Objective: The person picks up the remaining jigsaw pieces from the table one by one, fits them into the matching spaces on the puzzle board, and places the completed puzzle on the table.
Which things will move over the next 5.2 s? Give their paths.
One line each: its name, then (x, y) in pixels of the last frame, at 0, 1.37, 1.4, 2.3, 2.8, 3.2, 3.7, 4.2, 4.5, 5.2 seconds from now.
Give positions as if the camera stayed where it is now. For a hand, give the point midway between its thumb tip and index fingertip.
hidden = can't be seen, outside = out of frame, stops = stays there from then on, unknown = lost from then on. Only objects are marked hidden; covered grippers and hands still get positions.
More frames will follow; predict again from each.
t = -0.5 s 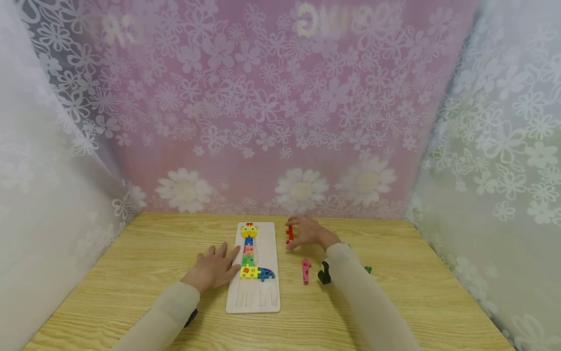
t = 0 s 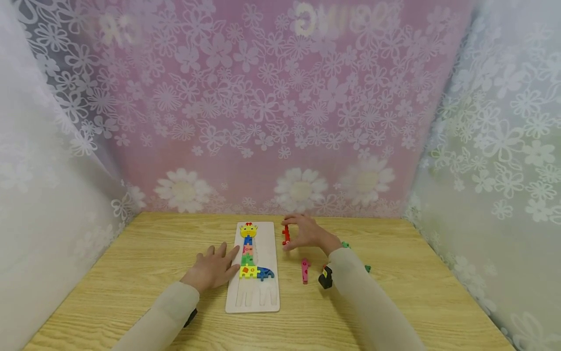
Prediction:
red puzzle piece: (287, 235) (266, 253) (266, 253) (259, 255) (258, 253) stops
right hand: (288, 235) (267, 255) (267, 255) (260, 257) (259, 255) stops

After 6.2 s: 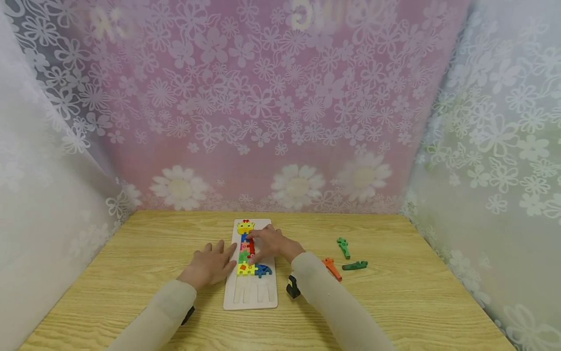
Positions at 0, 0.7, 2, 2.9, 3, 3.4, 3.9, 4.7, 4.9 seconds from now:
right hand: (252, 249) (252, 249) (257, 242) (289, 249) (292, 250) (299, 253) (300, 259) (304, 269) (304, 269)

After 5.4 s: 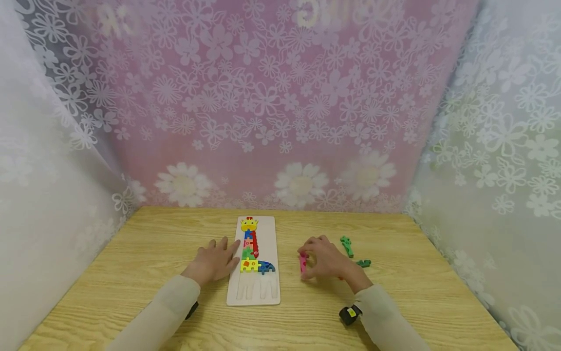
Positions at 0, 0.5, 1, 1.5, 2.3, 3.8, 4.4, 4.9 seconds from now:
pink puzzle piece: (303, 264) (298, 262) (292, 264) (280, 268) (271, 270) (253, 276) (247, 280) (243, 283)
right hand: (305, 264) (300, 262) (293, 265) (282, 270) (272, 271) (253, 277) (247, 283) (244, 286)

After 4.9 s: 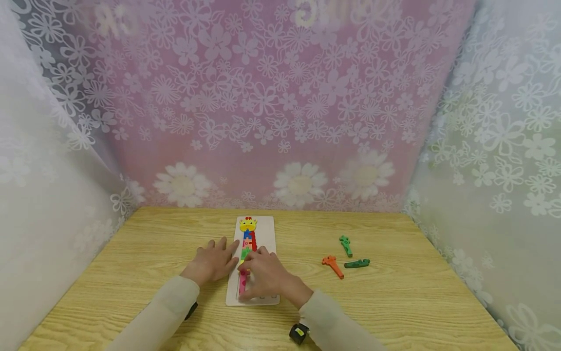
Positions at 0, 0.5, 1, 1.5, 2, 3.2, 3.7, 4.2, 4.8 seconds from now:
right hand: (243, 286) (242, 286) (242, 285) (243, 286) (268, 266) (342, 245) (347, 247) stops

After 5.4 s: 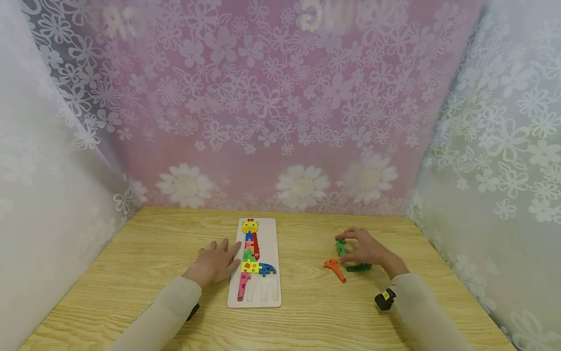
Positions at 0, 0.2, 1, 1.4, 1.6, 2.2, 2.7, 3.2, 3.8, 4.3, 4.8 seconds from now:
light green puzzle piece: (341, 249) (336, 248) (317, 253) (309, 254) (305, 256) (293, 260) (285, 264) (280, 268) (272, 272) (263, 276) (256, 282)
right hand: (343, 248) (338, 247) (319, 252) (310, 255) (305, 256) (295, 261) (287, 265) (280, 270) (273, 273) (264, 278) (257, 284)

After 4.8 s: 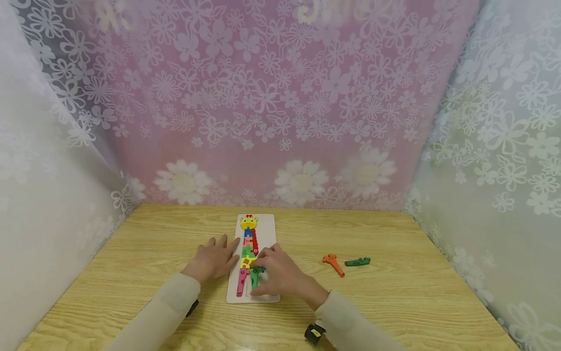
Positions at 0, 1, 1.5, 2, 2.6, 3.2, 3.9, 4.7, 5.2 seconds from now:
right hand: (256, 280) (251, 283) (251, 283) (251, 283) (257, 279) (294, 267) (333, 266) (333, 268) (327, 265)

